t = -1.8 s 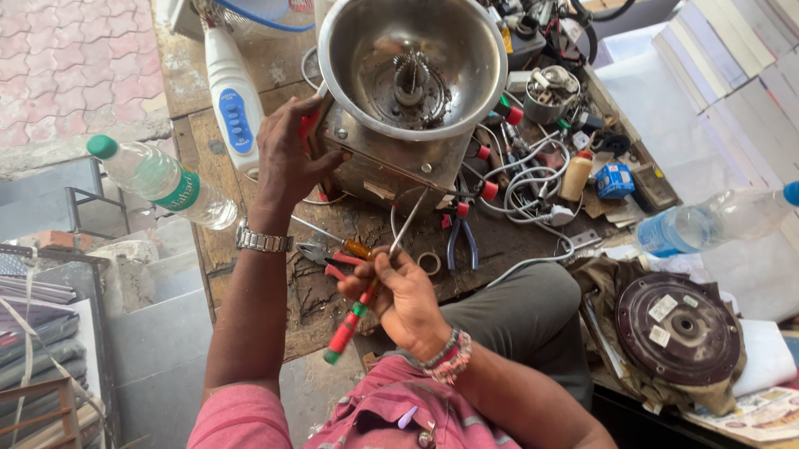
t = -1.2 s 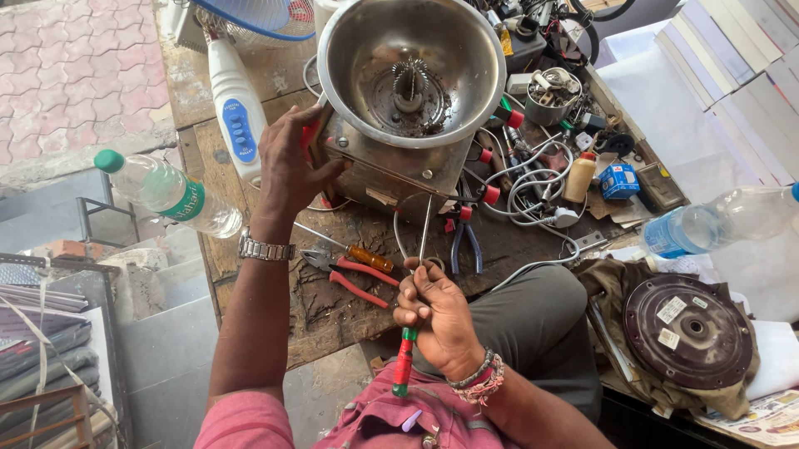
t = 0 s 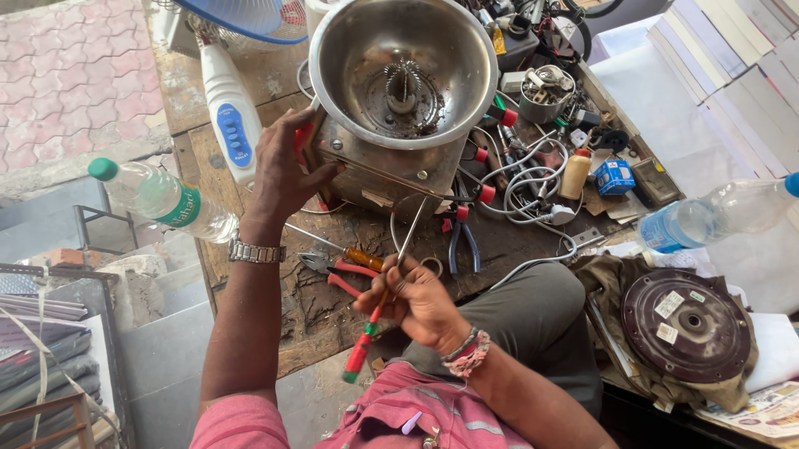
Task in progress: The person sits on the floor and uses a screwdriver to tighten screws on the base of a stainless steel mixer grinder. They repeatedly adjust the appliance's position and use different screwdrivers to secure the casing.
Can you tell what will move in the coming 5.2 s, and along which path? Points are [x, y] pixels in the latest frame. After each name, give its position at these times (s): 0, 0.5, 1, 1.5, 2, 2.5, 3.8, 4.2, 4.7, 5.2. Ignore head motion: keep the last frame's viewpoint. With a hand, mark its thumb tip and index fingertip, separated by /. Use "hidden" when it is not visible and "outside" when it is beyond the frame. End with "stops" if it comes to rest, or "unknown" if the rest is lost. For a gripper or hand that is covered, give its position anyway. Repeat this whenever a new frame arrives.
red and green handled screwdriver: [381, 306] [447, 251] [444, 266] [410, 276] [369, 289] [302, 280] [324, 276] [326, 274] [337, 274] [339, 283]
stainless steel mixer grinder with bowl: [398, 106] [392, 110] [398, 114] [384, 112] [367, 119] stops
steel casing side panel: [380, 191] [375, 190] [381, 192] [368, 193] [351, 208] [349, 201] stops
left hand: [342, 170]/[311, 110] [335, 166]/[306, 113] [344, 166]/[314, 116] [334, 171]/[300, 115] [302, 173]/[278, 121] [297, 167]/[275, 118] [298, 180]/[271, 112] [302, 175]/[272, 112] stops
right hand: [395, 270]/[385, 269] [433, 242]/[431, 237] [437, 236]/[436, 229] [452, 245]/[443, 243] [346, 271]/[331, 263] [297, 237]/[287, 237] [309, 236]/[299, 237] [310, 229]/[299, 226] [314, 231]/[305, 225] [318, 226]/[309, 223]

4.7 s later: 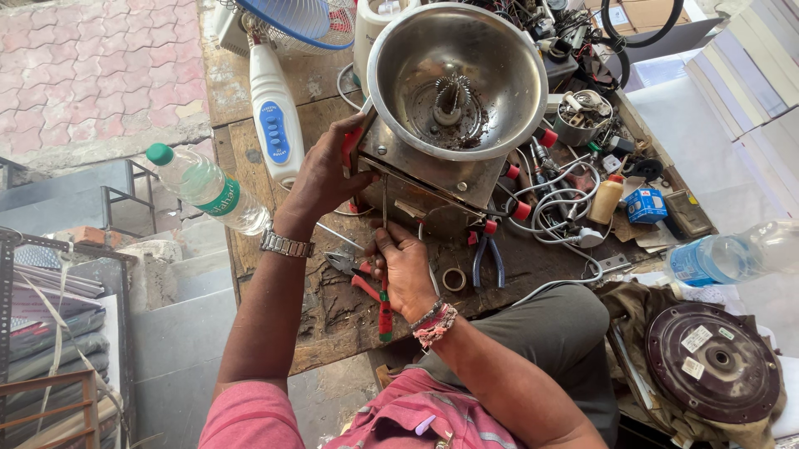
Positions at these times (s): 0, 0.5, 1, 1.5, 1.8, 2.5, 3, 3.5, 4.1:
red and green handled screwdriver: [385, 274] [387, 283] [413, 318] [409, 305] stops
orange handled screwdriver: [350, 241] [350, 241] [350, 241] [379, 246] stops
stainless steel mixer grinder with bowl: [443, 120] [445, 123] [447, 122] [458, 122] [451, 127] [453, 135] [452, 134] [451, 137] [461, 138]
steel casing side panel: [416, 202] [418, 204] [420, 201] [433, 201] [427, 204] [428, 213] [426, 215] [424, 217] [432, 220]
left hand: [376, 178]/[360, 114] [381, 178]/[363, 115] [389, 174]/[364, 116] [398, 173]/[376, 117] [394, 175]/[371, 118] [391, 197]/[374, 126] [388, 204]/[373, 129] [386, 203]/[372, 130] [395, 198]/[377, 134]
right hand: [378, 231]/[369, 224] [385, 225]/[375, 222] [389, 266]/[379, 268] [406, 264]/[398, 251] [464, 241]/[480, 232] [464, 242]/[471, 241] [465, 242]/[470, 239] [459, 240]/[465, 238] [463, 244]/[473, 241]

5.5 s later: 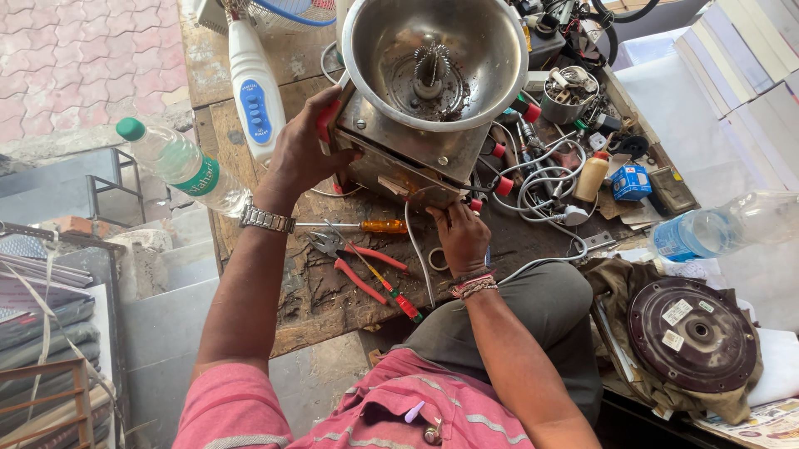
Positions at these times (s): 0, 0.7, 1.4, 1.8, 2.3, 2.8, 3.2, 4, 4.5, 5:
stainless steel mixer grinder with bowl: [423, 95] [423, 88] [433, 87] [436, 88] [440, 84] [445, 87] [453, 79] [477, 60] stops
steel casing side panel: [398, 181] [401, 169] [410, 167] [413, 168] [419, 162] [427, 159] [437, 152] [462, 148] stops
left hand: [358, 159]/[335, 88] [365, 144]/[337, 80] [372, 142]/[348, 80] [376, 143]/[351, 81] [381, 135]/[359, 76] [388, 137]/[362, 79] [395, 128]/[374, 73] [422, 118]/[401, 65] stops
right hand: [431, 208]/[445, 204] [433, 206]/[452, 198] [440, 200]/[451, 192] [442, 202]/[452, 194] [457, 195]/[457, 184] [494, 199]/[497, 195] [523, 196]/[526, 192] [570, 171]/[582, 174] [577, 185]/[588, 187] [587, 186]/[588, 183]

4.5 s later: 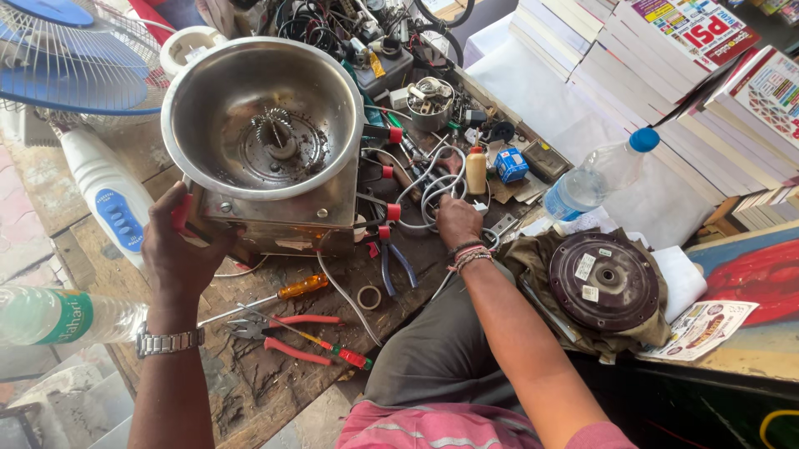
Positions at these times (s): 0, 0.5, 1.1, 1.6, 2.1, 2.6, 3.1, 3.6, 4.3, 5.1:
stainless steel mixer grinder with bowl: [272, 152] [271, 151] [270, 154] [272, 154] [276, 149] [256, 161] [240, 175] [239, 175] [262, 160] [263, 161]
steel casing side panel: [290, 239] [290, 238] [290, 241] [291, 235] [295, 235] [278, 249] [257, 258] [256, 257] [279, 247] [280, 249]
small metal screw: hidden hidden hidden hidden hidden hidden [303, 258] [300, 249] [326, 239] [332, 241]
left hand: [240, 228]/[179, 189] [236, 224]/[179, 188] [237, 231]/[175, 191] [240, 222]/[187, 190] [239, 221]/[187, 188] [226, 234]/[163, 199] [207, 248]/[139, 207] [205, 248]/[138, 207] [219, 230]/[161, 195] [232, 238]/[166, 198]
right hand: [436, 210]/[446, 208] [441, 211]/[442, 207] [443, 210]/[442, 213] [458, 187]/[461, 184] [442, 206]/[443, 208] [393, 252]/[392, 243] [310, 268]/[309, 261] [303, 259]/[306, 252] [329, 244]/[322, 246] [342, 242]/[323, 247]

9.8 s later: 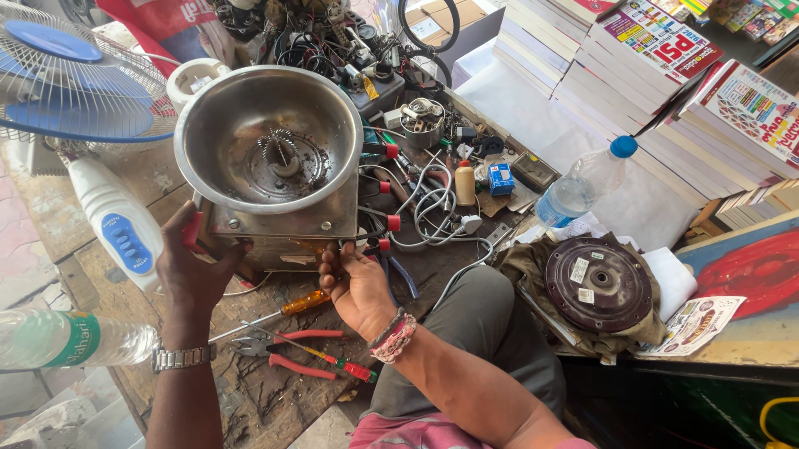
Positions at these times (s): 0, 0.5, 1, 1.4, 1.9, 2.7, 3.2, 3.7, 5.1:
stainless steel mixer grinder with bowl: [276, 173] [272, 171] [252, 184] [249, 184] [247, 187] [244, 189] [255, 183] [258, 182] [266, 175]
steel casing side panel: [292, 254] [289, 255] [266, 260] [262, 260] [260, 264] [257, 265] [270, 264] [273, 264] [284, 247]
small metal screw: [340, 244] [333, 246] [327, 247] [322, 245] [325, 246] [328, 247] [328, 247] [328, 247] hidden
left hand: [249, 245]/[187, 208] [244, 244]/[183, 210] [222, 251]/[161, 215] [218, 253]/[157, 216] [217, 257]/[155, 220] [213, 259]/[150, 222] [226, 255]/[164, 217] [230, 255]/[168, 217] [240, 239]/[183, 205]
right hand: [348, 243]/[335, 249] [342, 244]/[328, 250] [315, 257]/[304, 259] [303, 252]/[294, 259] [309, 254]/[296, 257] [291, 263]/[311, 243] [310, 259]/[328, 243] [315, 258]/[334, 245] [398, 264]/[402, 261]

